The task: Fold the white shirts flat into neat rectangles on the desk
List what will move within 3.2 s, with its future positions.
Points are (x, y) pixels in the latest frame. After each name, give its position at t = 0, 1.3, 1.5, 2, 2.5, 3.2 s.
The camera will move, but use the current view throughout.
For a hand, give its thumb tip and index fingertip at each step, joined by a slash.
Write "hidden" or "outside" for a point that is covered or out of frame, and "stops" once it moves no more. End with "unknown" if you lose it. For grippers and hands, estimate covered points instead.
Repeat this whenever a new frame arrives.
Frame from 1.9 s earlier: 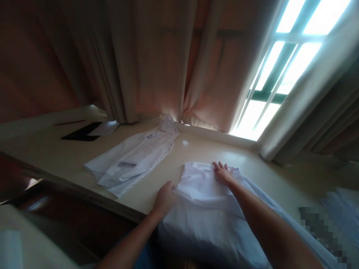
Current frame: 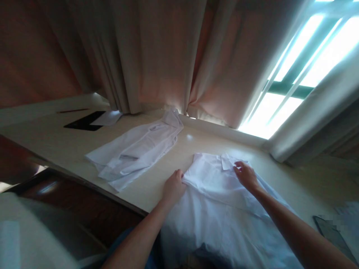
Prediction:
white long-sleeved collared shirt: (222, 211) (228, 214) (228, 213) (228, 213) (227, 209) (229, 212)
right hand: (235, 167)/(234, 164) (283, 219)/(275, 214) (275, 226)/(266, 220) (281, 195)/(287, 192) (282, 184)/(282, 189) (235, 208)/(237, 192)

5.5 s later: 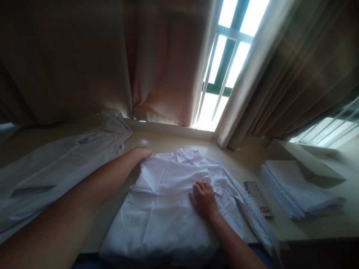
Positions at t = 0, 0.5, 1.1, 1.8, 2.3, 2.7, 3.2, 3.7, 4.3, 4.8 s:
white long-sleeved collared shirt: (181, 202) (180, 206) (179, 208) (179, 209) (178, 209) (180, 208) (183, 209) stops
right hand: (192, 193)/(193, 189) (193, 194)/(193, 189) (193, 195)/(193, 190) (196, 194)/(195, 195) (195, 194)/(195, 194) (195, 195)/(195, 195) (197, 195)/(196, 196) (215, 192)/(216, 187) (226, 194)/(227, 187) (220, 193)/(228, 184)

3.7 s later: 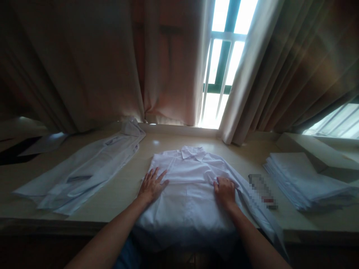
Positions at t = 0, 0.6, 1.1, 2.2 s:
right hand: (215, 182)/(217, 177) (225, 183)/(228, 177) (221, 183)/(229, 176) (198, 183)/(201, 173)

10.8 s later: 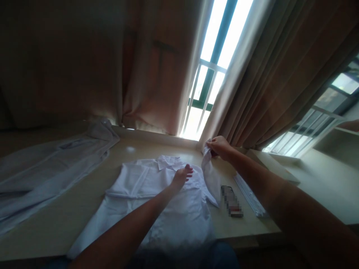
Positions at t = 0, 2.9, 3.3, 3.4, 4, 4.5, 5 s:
white long-sleeved collared shirt: (160, 205) (158, 205) (159, 206) (157, 210) stops
left hand: (188, 165)/(194, 169) (118, 184)/(117, 180) (114, 179)/(118, 180) (113, 182)/(118, 180) (131, 193)/(131, 174) (142, 190)/(143, 179) (143, 198)/(146, 188)
right hand: (203, 143)/(205, 146) (206, 196)/(206, 197) (205, 196)/(206, 199) (205, 196)/(205, 199) (204, 197)/(205, 199) (207, 198)/(208, 193) (150, 196)/(154, 198)

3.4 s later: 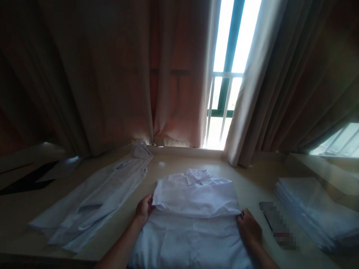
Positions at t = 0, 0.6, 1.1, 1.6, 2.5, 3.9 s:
white long-sleeved collared shirt: (194, 226) (194, 228) (195, 228) (195, 231) (192, 234) (192, 233)
left hand: (154, 196)/(158, 195) (170, 209)/(168, 190) (178, 206)/(178, 195) (181, 215)/(181, 204) (182, 224)/(182, 222) (184, 222)/(187, 226)
right hand: (241, 214)/(242, 217) (241, 214)/(242, 217) (244, 216)/(245, 210) (186, 214)/(190, 215) (189, 225)/(193, 224) (194, 214)/(194, 219)

